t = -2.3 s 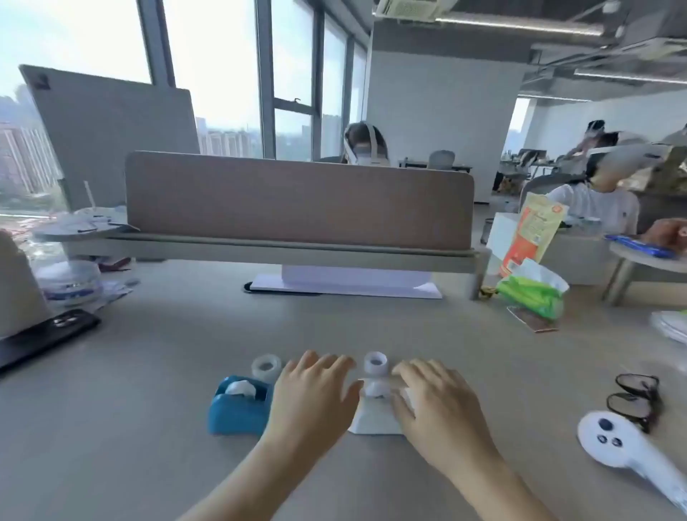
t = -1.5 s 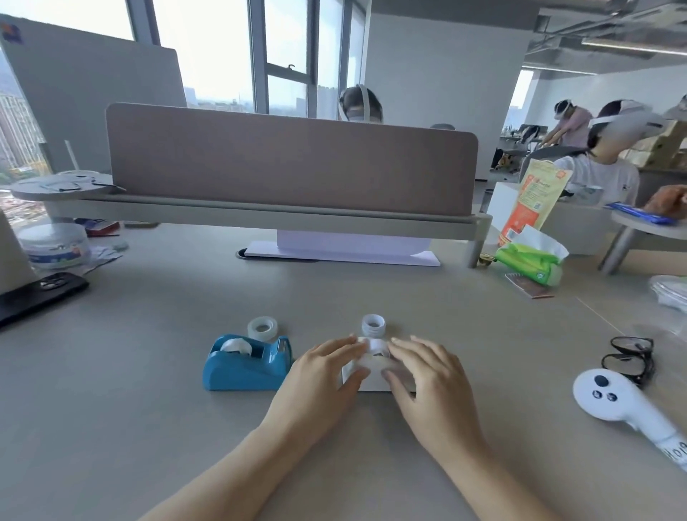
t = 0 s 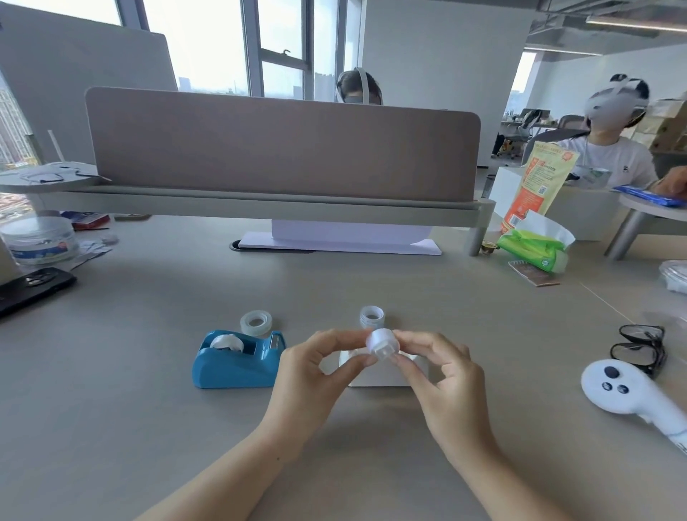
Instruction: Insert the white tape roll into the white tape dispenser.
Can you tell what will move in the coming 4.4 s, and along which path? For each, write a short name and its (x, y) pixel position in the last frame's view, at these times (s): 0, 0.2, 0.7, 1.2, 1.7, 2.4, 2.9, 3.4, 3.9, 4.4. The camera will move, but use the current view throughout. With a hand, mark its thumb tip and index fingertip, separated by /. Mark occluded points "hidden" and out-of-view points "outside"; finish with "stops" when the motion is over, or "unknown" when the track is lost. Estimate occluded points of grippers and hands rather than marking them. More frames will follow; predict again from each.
thin white tape roll: (382, 344) (379, 342) (375, 344) (372, 343) (374, 345) (388, 423) stops
small white square spindle: (384, 347) (382, 345) (385, 349) (387, 348) (391, 349) (423, 338) (430, 330) (429, 330) (417, 345) (393, 350)
clear tape roll with printed core: (371, 317) (371, 317) (371, 317) (371, 317) (371, 317) (371, 317) (371, 317) (378, 307) (369, 332) (374, 349)
left hand: (373, 353)/(376, 337) (370, 354)/(374, 337) (377, 360)/(376, 342) (380, 358)/(374, 339) (378, 360)/(376, 337) (391, 405)/(401, 392) (382, 312)/(372, 289) (389, 322)/(381, 298) (381, 347)/(382, 319) (379, 364)/(371, 335)
right hand: (389, 357)/(389, 344) (389, 360)/(389, 335) (385, 365)/(390, 332) (385, 361)/(390, 333) (393, 359)/(396, 338) (420, 348)/(423, 332) (430, 339)/(425, 324) (427, 340)/(424, 324) (414, 356)/(417, 339) (392, 364)/(396, 343)

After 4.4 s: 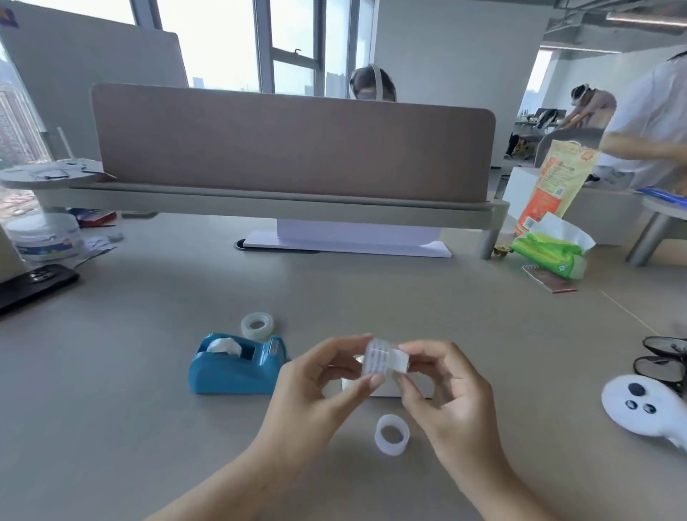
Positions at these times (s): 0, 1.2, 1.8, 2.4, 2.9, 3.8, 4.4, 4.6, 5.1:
clear tape roll with printed core: (377, 360) (378, 360) (384, 375) (409, 387) (387, 371) (375, 365) (384, 374) (386, 372) (388, 368)
left hand: (382, 376)/(375, 344) (372, 363)/(387, 348) (383, 372)/(379, 368) (404, 412)/(385, 349) (391, 401)/(379, 349) (369, 381)/(369, 341) (375, 391)/(380, 352) (375, 391)/(380, 350) (381, 384)/(388, 353)
right hand: (397, 376)/(401, 354) (386, 380)/(403, 355) (383, 382)/(384, 348) (394, 390)/(396, 355) (390, 376)/(389, 360) (383, 377)/(381, 350) (384, 381)/(388, 356) (386, 379)/(389, 356) (388, 373)/(391, 351)

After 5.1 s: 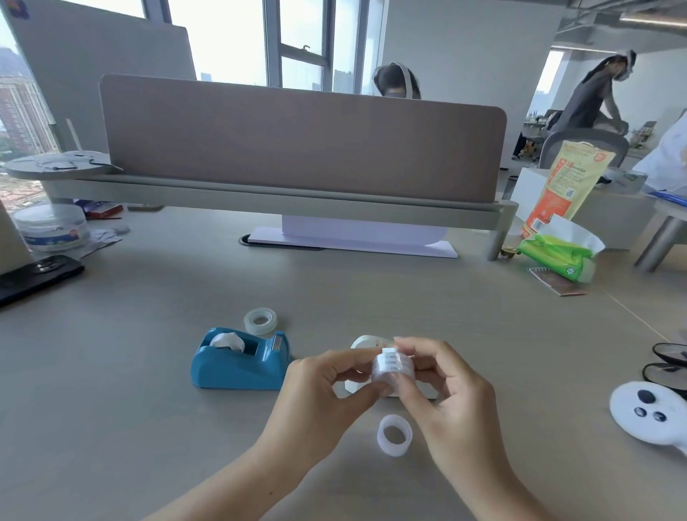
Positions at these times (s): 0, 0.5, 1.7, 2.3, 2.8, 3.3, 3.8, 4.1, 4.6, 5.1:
clear tape roll with printed core: (393, 367) (388, 363) (385, 339) (382, 347) stops
left hand: (385, 384)/(392, 352) (386, 376)/(387, 359) (372, 344)/(387, 317) (383, 373)/(380, 332) (374, 371)/(379, 335) (378, 373)/(378, 336) (376, 373)/(374, 345) (378, 372)/(375, 345) (378, 372)/(380, 337) (378, 372)/(373, 353)
right hand: (392, 372)/(396, 351) (391, 370)/(387, 352) (380, 351)/(386, 332) (386, 353)/(384, 338) (388, 354)/(384, 339) (392, 349)/(386, 338) (400, 350)/(389, 344) stops

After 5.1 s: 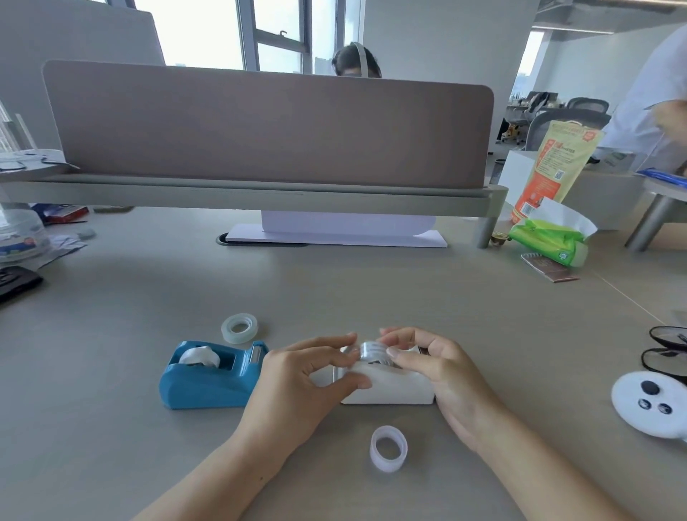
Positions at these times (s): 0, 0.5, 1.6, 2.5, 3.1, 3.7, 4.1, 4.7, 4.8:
left hand: (367, 380)/(362, 360) (368, 380)/(368, 352) (369, 381)/(365, 357) (369, 379)/(366, 358) (369, 376)/(373, 346) stops
right hand: (386, 354)/(377, 349) (387, 354)/(380, 349) (387, 359)/(377, 350) (382, 357)/(380, 352) (381, 340)/(385, 340) (387, 352)/(386, 351) (388, 357)/(399, 369) (385, 345)/(385, 348) (386, 343)/(383, 347)

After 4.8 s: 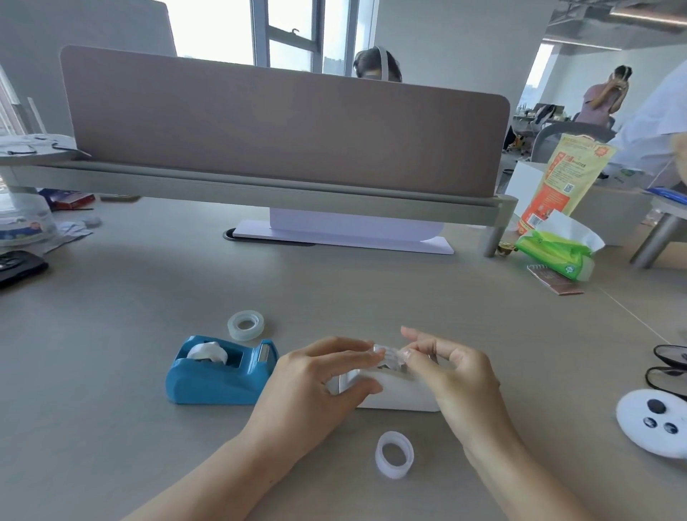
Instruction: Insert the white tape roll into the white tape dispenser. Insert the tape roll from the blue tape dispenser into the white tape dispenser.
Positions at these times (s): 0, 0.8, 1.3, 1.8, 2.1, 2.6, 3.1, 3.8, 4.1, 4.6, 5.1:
left hand: (378, 382)/(382, 350) (378, 384)/(384, 350) (380, 388)/(387, 351) (377, 386)/(383, 353) (376, 385)/(382, 354) (380, 388)/(384, 356) (380, 385)/(383, 346) (169, 355)/(179, 330) (198, 374)/(201, 332) (199, 377)/(188, 355) (196, 379)/(181, 357)
right hand: (397, 348)/(393, 352) (435, 352)/(447, 363) (449, 345)/(446, 353) (439, 355)/(454, 368) (438, 365)/(449, 375) (467, 357)/(444, 367) (465, 351)/(437, 349) (244, 340)/(232, 329) (224, 375)/(221, 348) (224, 376)/(218, 361) (224, 375)/(214, 366)

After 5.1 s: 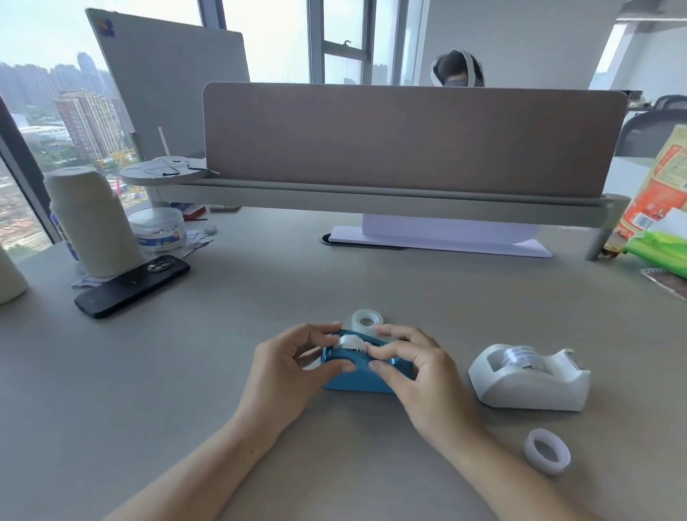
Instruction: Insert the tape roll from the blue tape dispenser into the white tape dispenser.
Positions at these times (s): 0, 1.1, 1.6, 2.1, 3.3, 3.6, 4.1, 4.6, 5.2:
white plastic tape core ring: (352, 343) (356, 335) (361, 347) (360, 360) (365, 434) stops
small white square spindle: hidden hidden (362, 350) (369, 349) (418, 322) (424, 321) (424, 320) (418, 321) (374, 343)
narrow clear tape roll: (367, 321) (367, 321) (367, 321) (367, 321) (367, 321) (367, 321) (371, 323) (364, 306) (358, 338)
left hand: (349, 367)/(339, 347) (335, 340)/(343, 329) (352, 355)/(355, 338) (350, 359)/(354, 341) (374, 333)/(374, 320) (382, 316)/(379, 289) (378, 332)/(372, 306) (373, 318)/(374, 288) (361, 353)/(358, 313)
right hand: (370, 365)/(363, 357) (370, 347)/(366, 327) (374, 350)/(374, 340) (374, 360)/(365, 335) (417, 328)/(418, 308) (426, 324)/(425, 305) (425, 325)/(425, 306) (419, 328)/(418, 303) (373, 356)/(379, 339)

